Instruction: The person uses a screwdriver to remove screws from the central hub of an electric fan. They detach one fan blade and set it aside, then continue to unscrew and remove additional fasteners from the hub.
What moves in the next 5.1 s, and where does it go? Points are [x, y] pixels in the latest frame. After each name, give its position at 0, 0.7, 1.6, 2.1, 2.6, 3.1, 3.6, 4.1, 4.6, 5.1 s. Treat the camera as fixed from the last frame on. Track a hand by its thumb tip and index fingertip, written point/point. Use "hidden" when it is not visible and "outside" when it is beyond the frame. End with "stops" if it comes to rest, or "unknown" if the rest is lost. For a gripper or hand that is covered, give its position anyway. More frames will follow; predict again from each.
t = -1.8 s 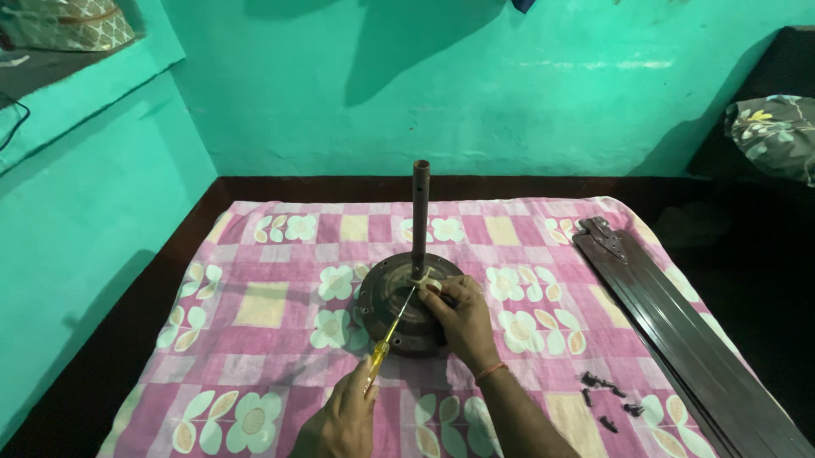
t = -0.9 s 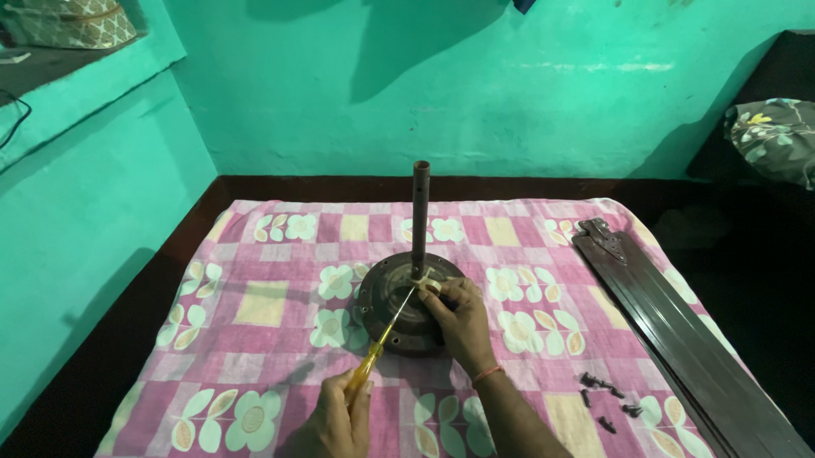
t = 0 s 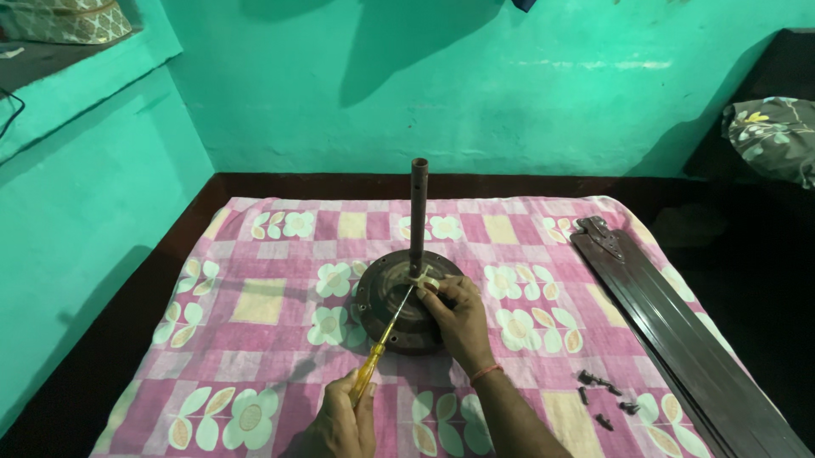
left hand: [370, 390]/[353, 378] [380, 388]/[366, 373] [364, 372]/[355, 373] [367, 378]/[356, 366] [373, 381]/[350, 360] [368, 375]/[353, 365] [373, 378]/[360, 373] [377, 379]/[358, 365] [369, 382]/[356, 371] [372, 380]/[360, 377]

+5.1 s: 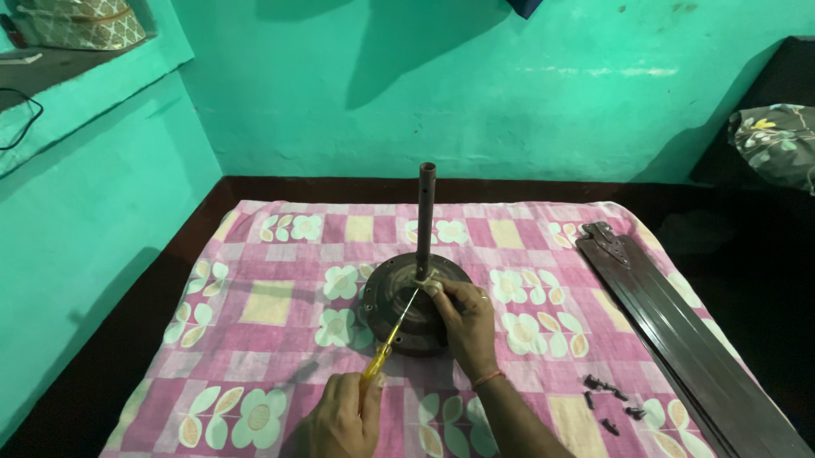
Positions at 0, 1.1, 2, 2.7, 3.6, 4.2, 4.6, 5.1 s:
left hand: [378, 380]/[366, 377] [375, 378]/[363, 378] [377, 375]/[362, 361] [374, 375]/[364, 374] [377, 372]/[363, 363] stops

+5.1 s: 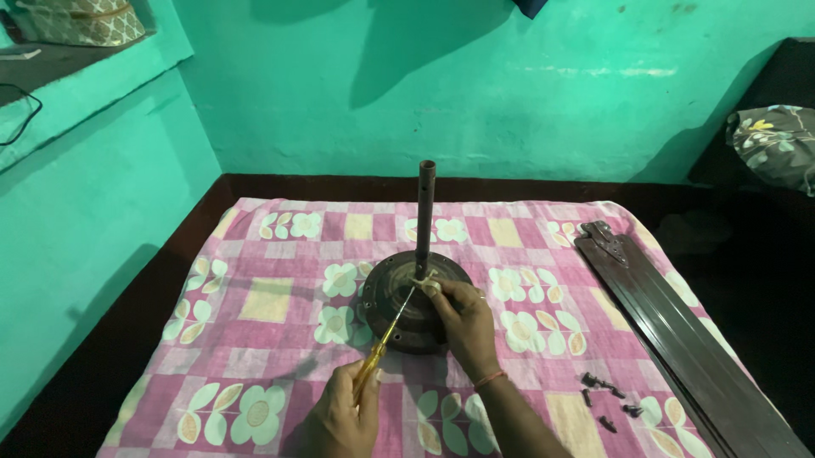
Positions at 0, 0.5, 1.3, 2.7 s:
yellow-handled screwdriver: [381, 346] [378, 371] [377, 394] [406, 252]
cream fan capacitor with clamp: [429, 284] [425, 298] [568, 338] [568, 337]
left hand: [374, 374]/[362, 364] [370, 403]/[361, 391] [369, 426]/[356, 417] [414, 267]/[411, 265]
right hand: [430, 290]/[431, 280] [435, 303]/[434, 291] [569, 345]/[582, 334] [434, 257]/[423, 260]

